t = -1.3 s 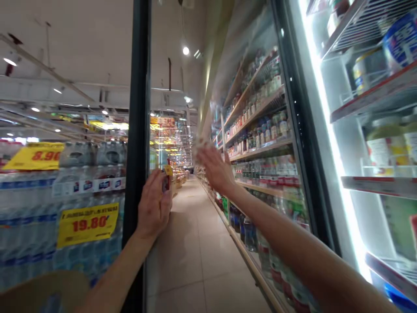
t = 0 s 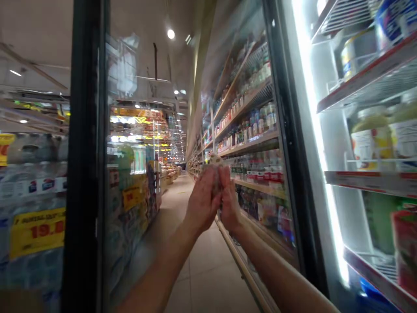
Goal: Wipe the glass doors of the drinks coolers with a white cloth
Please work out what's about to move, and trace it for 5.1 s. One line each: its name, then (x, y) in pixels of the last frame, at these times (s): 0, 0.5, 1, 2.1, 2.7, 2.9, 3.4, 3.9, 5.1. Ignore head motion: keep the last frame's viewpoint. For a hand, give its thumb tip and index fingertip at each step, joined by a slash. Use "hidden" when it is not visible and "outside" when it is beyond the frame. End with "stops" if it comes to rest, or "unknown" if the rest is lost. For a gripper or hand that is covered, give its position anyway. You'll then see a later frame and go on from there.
white cloth: (215, 166) (161, 164) (203, 216) (206, 234) (196, 188) (198, 199) (194, 182) (182, 265) (196, 186)
left hand: (217, 196)/(215, 175) (178, 187)/(173, 171) (186, 224)/(199, 212) (194, 229)/(204, 216) (197, 213)/(202, 197) (197, 218)/(204, 204) (193, 213)/(200, 199) (167, 260)/(181, 247) (202, 208)/(205, 189)
right hand: (227, 193)/(229, 171) (226, 200)/(230, 180) (224, 199)/(222, 182) (226, 200)/(226, 182) (234, 203)/(237, 182) (234, 204)/(236, 183) (234, 203)/(236, 183) (232, 203)/(231, 183) (232, 202)/(229, 184)

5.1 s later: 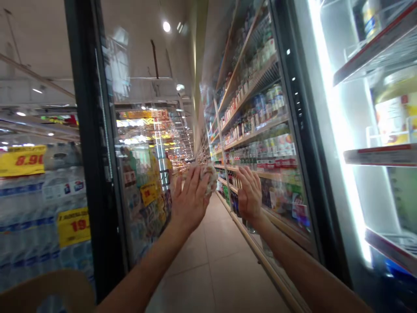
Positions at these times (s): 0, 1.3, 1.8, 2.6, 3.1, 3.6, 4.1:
white cloth: (203, 177) (227, 188) (218, 199) (261, 196) (234, 210) (216, 230) (234, 227)
black-framed glass cooler door: (199, 148) (194, 147) (193, 147) (198, 152) (204, 155) stops
left hand: (211, 198)/(212, 180) (198, 209)/(194, 192) (198, 207)/(195, 191) (198, 209)/(195, 193) stops
right hand: (240, 190)/(237, 173) (231, 207)/(227, 192) (230, 216)/(224, 201) (251, 218)/(252, 201) (239, 230)/(233, 216) (233, 244)/(222, 233) (249, 237)/(239, 226)

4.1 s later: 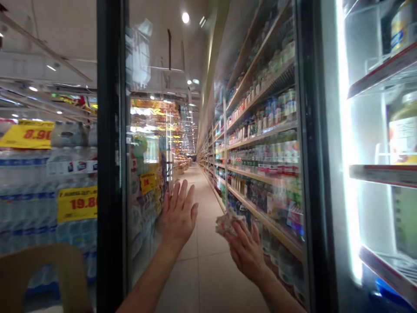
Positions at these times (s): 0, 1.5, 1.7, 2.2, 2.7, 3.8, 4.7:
white cloth: (229, 225) (292, 180) (277, 177) (241, 183) (232, 177) (274, 175) (270, 193)
right hand: (242, 237)/(234, 225) (277, 196)/(280, 181) (271, 192)/(272, 179) (251, 198)/(245, 186) (247, 188)/(242, 173) (262, 191)/(269, 174) (258, 211)/(264, 195)

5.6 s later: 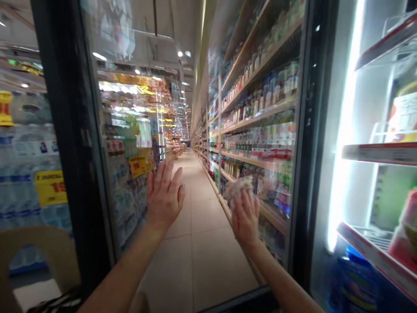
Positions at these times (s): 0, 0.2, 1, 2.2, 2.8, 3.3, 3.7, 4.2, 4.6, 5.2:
white cloth: (239, 190) (254, 184) (225, 215) (223, 208) (213, 229) (228, 220) (244, 207) (258, 187) (224, 197) (238, 197)
left hand: (182, 186)/(183, 168) (185, 199)/(186, 183) (182, 202)/(184, 188) stops
right hand: (242, 208)/(242, 193) (243, 204)/(245, 190) (234, 228)/(226, 217) (228, 227)/(221, 213) (229, 239)/(217, 230) (235, 233)/(223, 224) (249, 219)/(243, 207) (244, 211)/(241, 196) (225, 216)/(217, 203) (234, 216)/(233, 199)

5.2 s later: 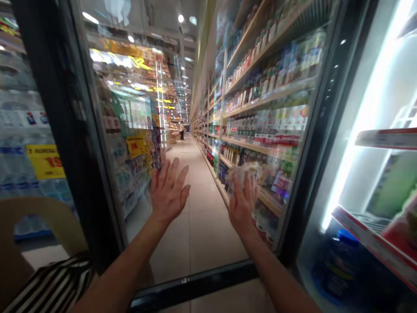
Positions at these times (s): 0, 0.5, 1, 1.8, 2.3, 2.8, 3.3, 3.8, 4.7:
white cloth: (241, 177) (210, 192) (232, 185) (244, 181) (277, 181) (274, 176) (242, 168) (226, 176) (238, 174)
black-framed glass cooler door: (199, 104) (205, 123) (209, 118) (202, 112) (200, 112) (201, 114) (200, 112) stops
right hand: (236, 195)/(236, 179) (226, 202)/(219, 189) (233, 201)/(227, 188) (243, 198)/(239, 184) (259, 195)/(263, 180) (260, 190)/(264, 174) (243, 188)/(241, 172) (235, 189)/(228, 175) (242, 191)/(235, 179)

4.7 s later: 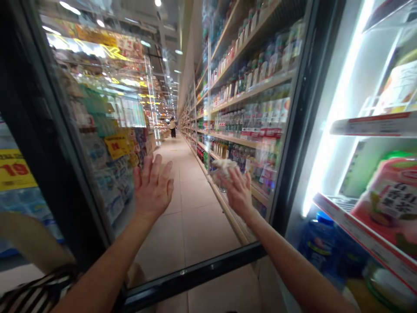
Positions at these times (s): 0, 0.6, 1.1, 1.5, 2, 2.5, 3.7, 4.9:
white cloth: (225, 170) (272, 146) (229, 147) (225, 145) (220, 142) (198, 140) (218, 130) (220, 102)
black-framed glass cooler door: (179, 104) (179, 105) (179, 106) (178, 103) (176, 99) (177, 85) (177, 86) (176, 92)
left hand: (171, 180)/(171, 162) (172, 180)/(171, 162) (172, 180)/(171, 162) (171, 179)/(171, 162) (174, 164)/(171, 143) (172, 156)/(168, 135) (173, 157)/(170, 136) (163, 117)/(153, 91)
right hand: (230, 187)/(221, 176) (255, 164)/(257, 147) (232, 166)/(228, 150) (228, 165)/(224, 148) (216, 164)/(213, 148) (208, 154)/(199, 139) (218, 150)/(211, 134) (209, 124)/(208, 104)

